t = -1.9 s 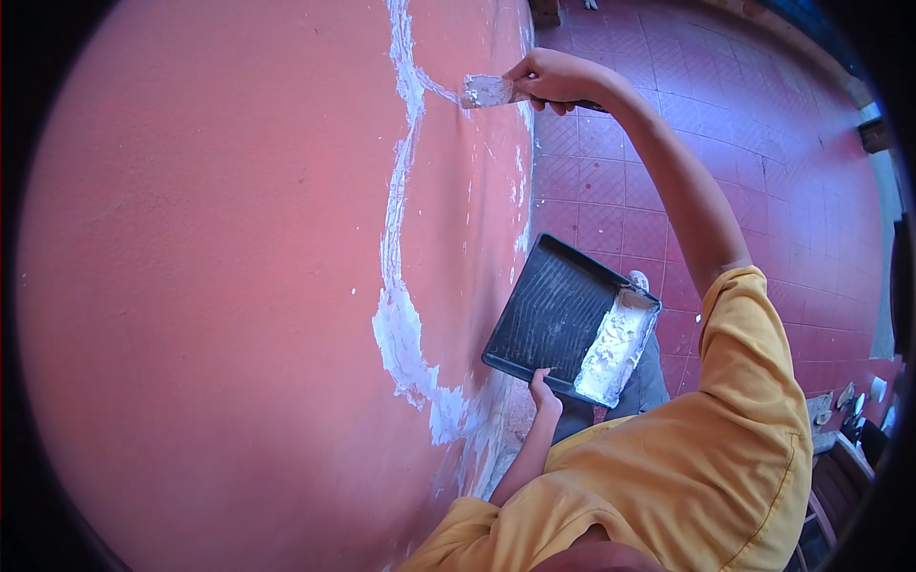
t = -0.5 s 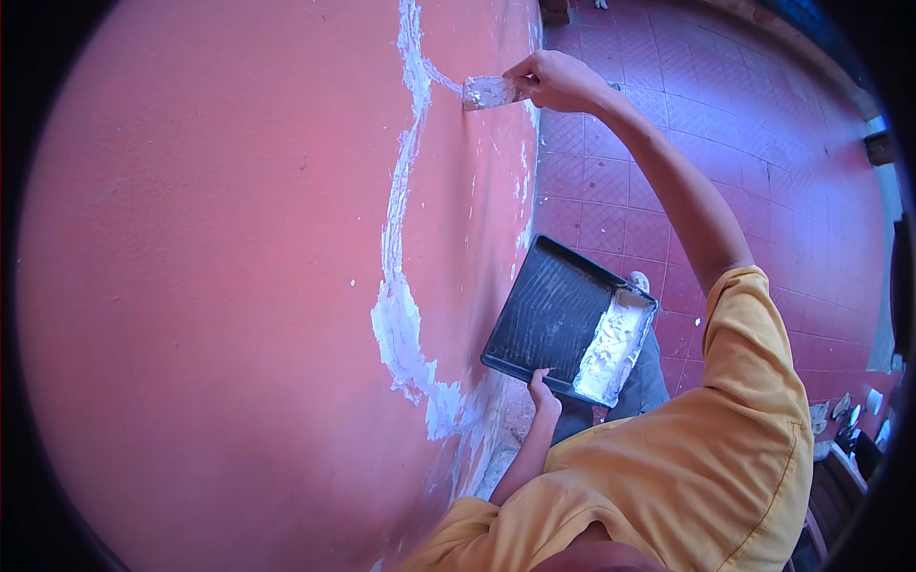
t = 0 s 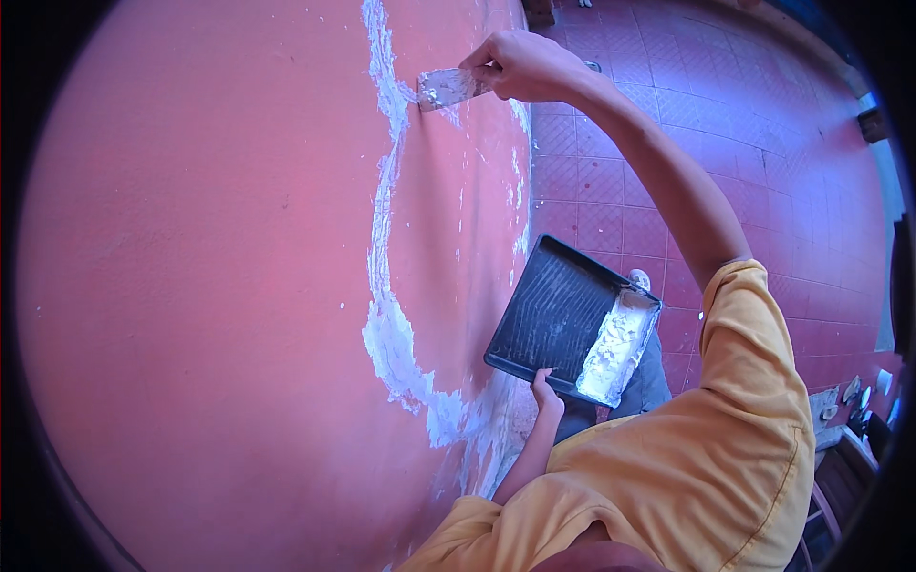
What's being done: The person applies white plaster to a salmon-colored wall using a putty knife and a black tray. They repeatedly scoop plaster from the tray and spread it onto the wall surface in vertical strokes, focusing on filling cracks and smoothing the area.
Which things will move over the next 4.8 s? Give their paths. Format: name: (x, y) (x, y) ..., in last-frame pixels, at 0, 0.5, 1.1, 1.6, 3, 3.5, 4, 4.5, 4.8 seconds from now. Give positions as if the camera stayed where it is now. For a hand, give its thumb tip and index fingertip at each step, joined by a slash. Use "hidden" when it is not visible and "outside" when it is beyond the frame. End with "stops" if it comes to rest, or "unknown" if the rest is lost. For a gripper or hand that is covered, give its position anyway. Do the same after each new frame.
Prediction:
putty knife with black handle: (479, 82) (467, 66) (474, 87) (479, 83) (600, 271) (677, 232) (724, 148) (655, 33) outside
black paint tray: (572, 322) (572, 321) (570, 318) (567, 319) (564, 313) (591, 256) (628, 210) (588, 182) (583, 188)
left hand: (546, 368)/(545, 368) (545, 365)/(544, 365) (545, 365)/(545, 364) (543, 366)/(543, 366) (533, 351)/(536, 346) (558, 300)/(557, 297) (610, 258)/(608, 253) (588, 236)/(591, 231) (601, 240)/(606, 243)
right hand: (483, 69)/(467, 67) (480, 54)/(457, 56) (486, 83)/(460, 75) (487, 76)/(468, 67) (613, 289)/(601, 281) (693, 246)/(687, 242) (741, 162)/(733, 146) (676, 40)/(663, 39) outside

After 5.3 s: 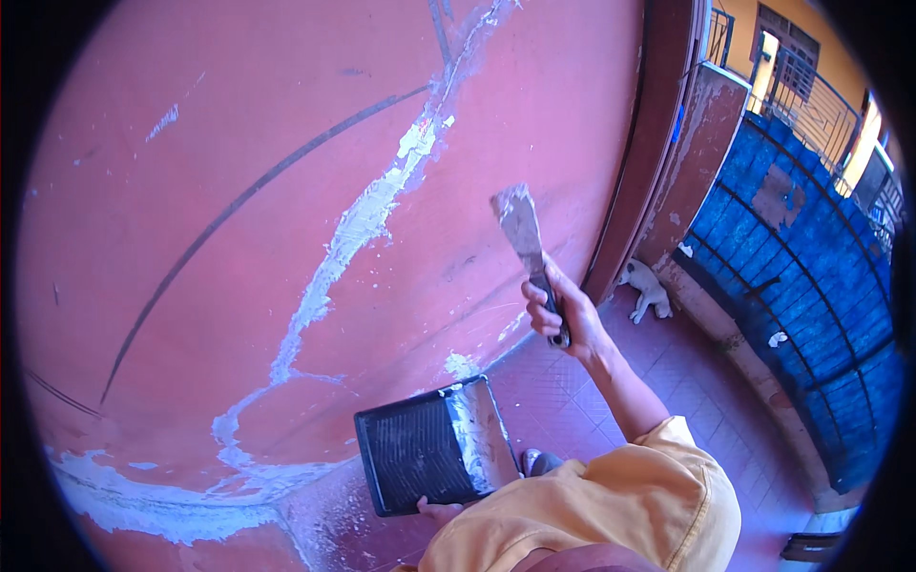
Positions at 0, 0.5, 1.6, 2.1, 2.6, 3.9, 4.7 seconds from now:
putty knife with black handle: (535, 267) (476, 160) (501, 129) (492, 135) (500, 137) (475, 141) (483, 139)
black paint tray: (434, 448) (450, 442) (458, 431) (461, 417) (461, 416) (466, 414) (469, 411)
left hand: (411, 494)/(415, 488) (456, 490)/(461, 478) (465, 480)/(466, 468) (463, 466)/(466, 456) stops
right hand: (552, 264)/(525, 245) (501, 183)/(479, 164) (516, 152)/(490, 135) (508, 156)/(482, 139) (519, 160)/(493, 141) (505, 154)/(476, 144) (532, 132)/(480, 136)

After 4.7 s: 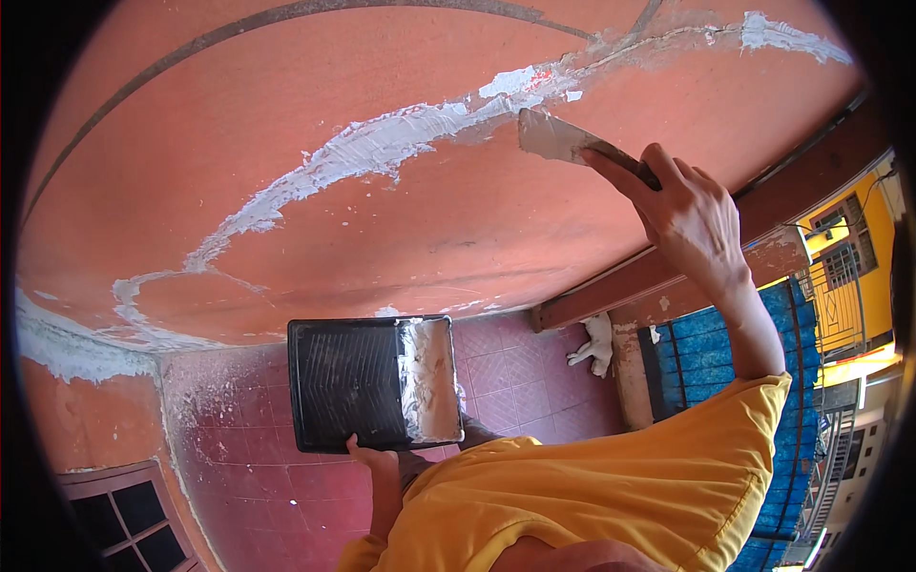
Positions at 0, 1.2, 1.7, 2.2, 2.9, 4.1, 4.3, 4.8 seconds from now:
putty knife with black handle: (590, 150) (530, 186) (481, 233) (442, 204) (444, 194) (496, 185) (556, 205) (556, 173)
black paint tray: (375, 383) (387, 376) (368, 381) (328, 388) (331, 381) (334, 382) (333, 380) (341, 379)
left hand: (350, 433)/(355, 424) (362, 426)/(365, 417) (339, 426)/(345, 412) (295, 427)/(302, 413) (294, 420)/(303, 408) (295, 418)/(304, 410) (295, 419)/(304, 409) (301, 414)/(313, 405)
right hand: (647, 186)/(591, 146) (579, 201)/(532, 166) (497, 233)/(475, 244) (444, 204)/(429, 205) (450, 190)/(431, 190) (503, 186)/(483, 181) (548, 207)/(569, 174) (552, 195)/(538, 156)

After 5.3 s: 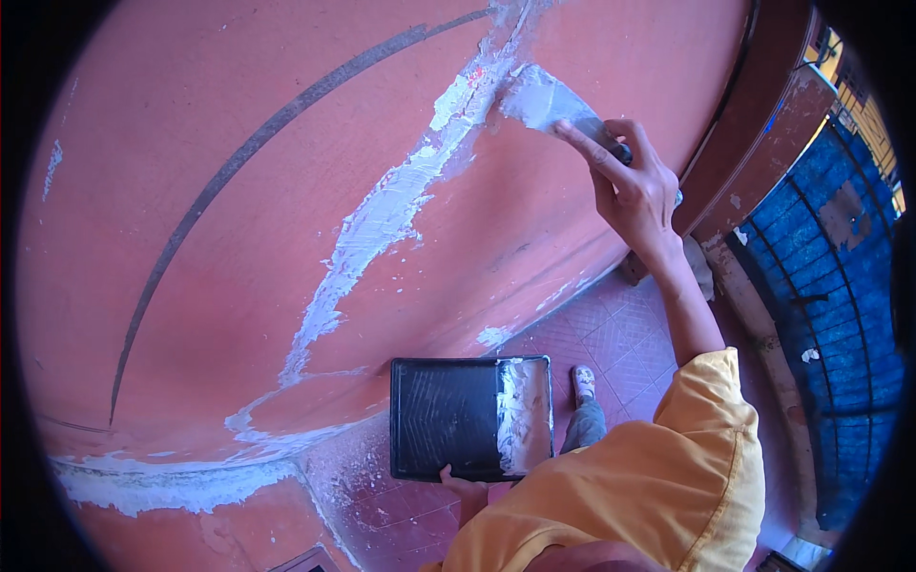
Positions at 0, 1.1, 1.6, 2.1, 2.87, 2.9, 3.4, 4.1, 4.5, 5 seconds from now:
putty knife with black handle: (587, 132) (591, 153) (560, 153) (503, 188) (530, 245) (536, 231) (464, 260) (486, 215) (520, 300) (567, 352)
black paint tray: (471, 418) (473, 424) (474, 421) (472, 424) (477, 420) (478, 419) (476, 418) (470, 421) (475, 416) (485, 403)
left hand: (444, 465)/(452, 450) (447, 470)/(453, 455) (448, 467)/(456, 452) (444, 468)/(454, 452) (447, 463)/(457, 448) (447, 463)/(457, 448) (447, 463)/(455, 449) (440, 464)/(450, 449) (442, 458)/(452, 442) (456, 451)/(466, 432)
right hand: (588, 152)/(551, 127) (589, 172)/(563, 134) (563, 168)/(549, 122) (500, 187)/(494, 143) (525, 258)/(511, 216) (530, 245)/(517, 200) (477, 263)/(465, 226) (480, 223)/(476, 174) (517, 304)/(494, 281) (591, 340)/(571, 352)

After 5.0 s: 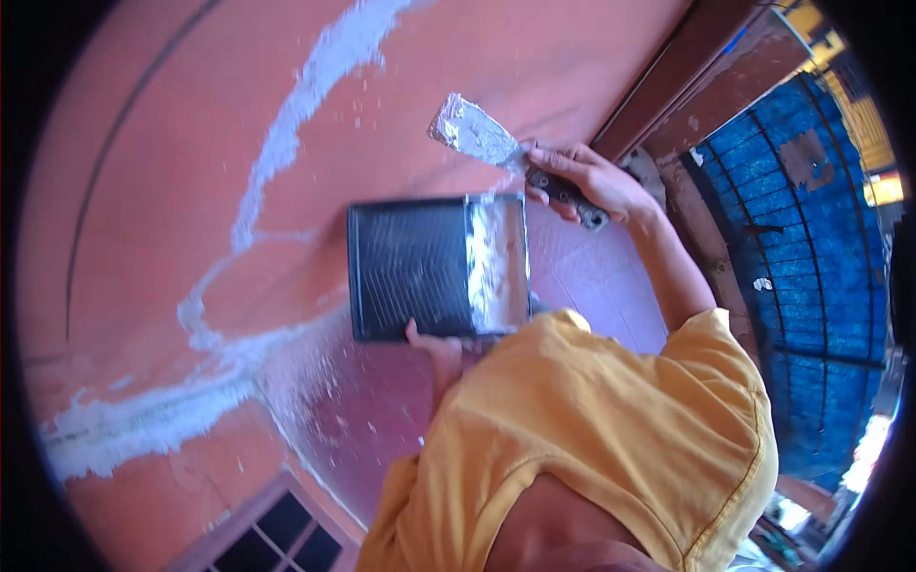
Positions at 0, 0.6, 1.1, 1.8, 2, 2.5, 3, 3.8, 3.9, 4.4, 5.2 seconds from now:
putty knife with black handle: (521, 163) (557, 255) (565, 262) (542, 269) (535, 267) (575, 249) (617, 133) outside outside outside outside
black paint tray: (438, 269) (457, 263) (471, 260) (462, 272) (460, 265) (461, 277) (461, 265) (427, 262) (427, 263) (423, 275) (425, 277)
left hand: (409, 319)/(419, 302) (438, 317)/(444, 301) (450, 321)/(451, 303) (453, 330)/(448, 316) (453, 326)/(450, 312) (447, 328)/(449, 301) (445, 325)/(452, 303) (410, 314)/(406, 314) stops
right hand: (544, 149)/(525, 165) (562, 257)/(543, 240) (571, 267)/(552, 251) (549, 276)/(532, 260) (542, 275)/(526, 254) (584, 246)/(562, 239) (644, 127)/(598, 111) outside outside outside outside

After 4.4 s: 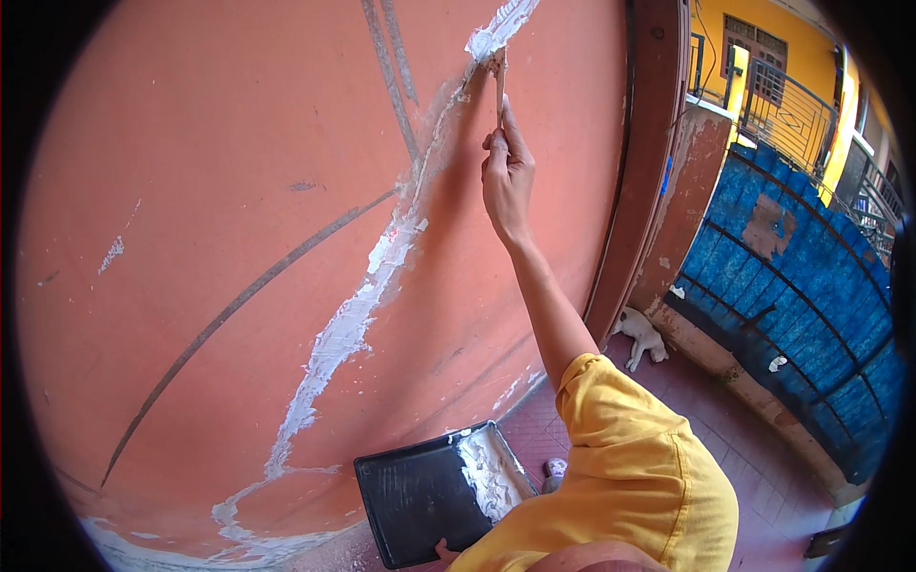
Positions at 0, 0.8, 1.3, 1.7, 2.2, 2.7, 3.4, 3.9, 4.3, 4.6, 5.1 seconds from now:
putty knife with black handle: (499, 122) (487, 118) (471, 158) (512, 95) (481, 133) (525, 119) (506, 154) (487, 150) (495, 138) (487, 134) (527, 97)
black paint tray: (442, 493) (445, 494) (451, 490) (457, 491) (455, 493) (460, 487) (452, 492) (452, 493) (452, 495) (450, 496) (457, 489)
right hand: (495, 140)/(504, 102) (486, 147)/(486, 105) (476, 185)/(470, 142) (523, 123)/(516, 87) (483, 158)/(476, 120) (530, 124)/(517, 96) (515, 146)/(512, 112) (490, 151)/(508, 112) (489, 160)/(487, 121) (488, 156)/(478, 118) (532, 109)/(520, 86)

